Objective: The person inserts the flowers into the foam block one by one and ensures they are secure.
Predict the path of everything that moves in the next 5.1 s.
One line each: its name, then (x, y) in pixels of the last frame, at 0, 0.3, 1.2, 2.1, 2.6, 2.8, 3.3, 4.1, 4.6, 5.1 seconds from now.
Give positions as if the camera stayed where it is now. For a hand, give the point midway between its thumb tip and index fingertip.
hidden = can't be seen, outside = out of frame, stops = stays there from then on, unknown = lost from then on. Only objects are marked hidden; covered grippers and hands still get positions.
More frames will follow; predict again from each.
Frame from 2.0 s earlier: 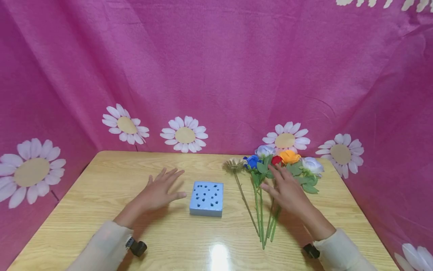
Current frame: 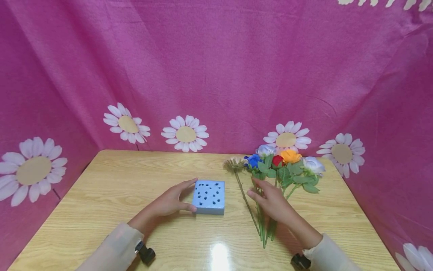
pale pink gerbera daisy: (241, 189) (241, 189) (241, 189) (240, 189) (238, 188) (237, 188) (232, 187) (231, 182) (231, 174) (229, 161)
right hand: (252, 182) (249, 185) (246, 190) (243, 195) (244, 189) (242, 190) (236, 191) (235, 193) (233, 191) (229, 182)

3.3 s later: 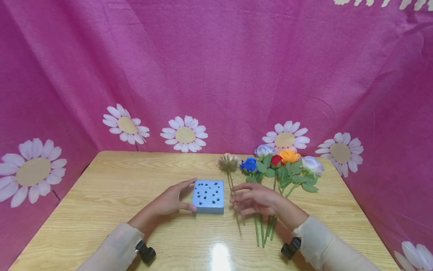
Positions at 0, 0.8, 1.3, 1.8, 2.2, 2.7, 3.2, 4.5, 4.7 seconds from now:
pale pink gerbera daisy: (231, 187) (230, 182) (230, 174) (228, 161) (224, 152) (219, 145) (218, 140) (209, 139) (209, 141)
right hand: (235, 191) (234, 193) (233, 190) (228, 182) (223, 176) (217, 170) (214, 166) (206, 163) (205, 165)

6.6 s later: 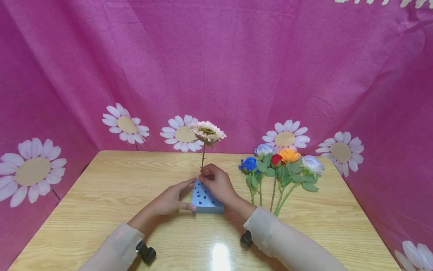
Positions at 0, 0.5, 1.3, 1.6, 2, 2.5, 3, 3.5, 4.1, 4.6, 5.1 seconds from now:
right hand: (203, 173) (207, 174) (216, 175) (219, 176) (221, 178) (227, 179) (234, 181) (243, 183) (251, 187) (254, 192) (254, 198)

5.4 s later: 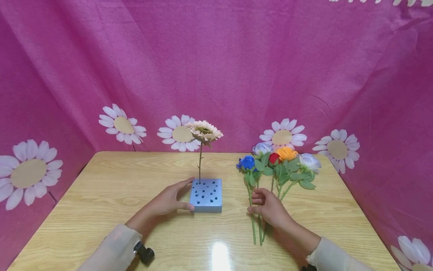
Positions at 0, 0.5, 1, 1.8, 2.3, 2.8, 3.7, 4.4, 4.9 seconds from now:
blue rose with leafy stem: (249, 190) (248, 191) (248, 190) (249, 189) (246, 188) (243, 190) (241, 186) (238, 177) (234, 167)
right hand: (252, 197) (250, 199) (251, 198) (252, 191) (248, 193) (243, 197) (241, 197) (238, 191) (234, 186)

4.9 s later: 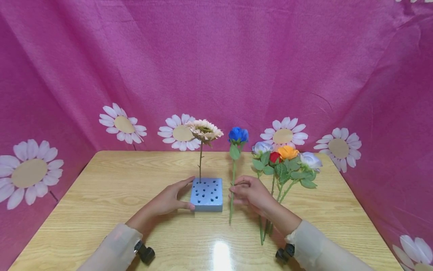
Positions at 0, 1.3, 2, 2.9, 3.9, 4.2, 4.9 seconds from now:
blue rose with leafy stem: (234, 166) (226, 147) (224, 142) (220, 139) (216, 142) stops
right hand: (234, 185) (223, 171) (219, 167) (214, 164) (211, 170) (211, 171) (210, 174)

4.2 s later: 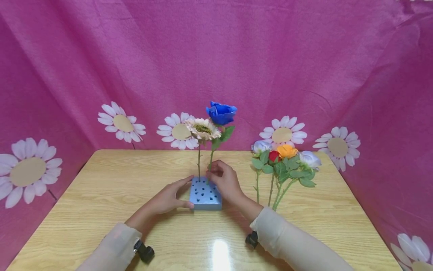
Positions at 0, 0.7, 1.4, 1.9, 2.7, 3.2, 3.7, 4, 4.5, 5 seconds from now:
blue rose with leafy stem: (215, 142) (213, 143) (212, 144) (210, 144) (210, 142) (207, 147) stops

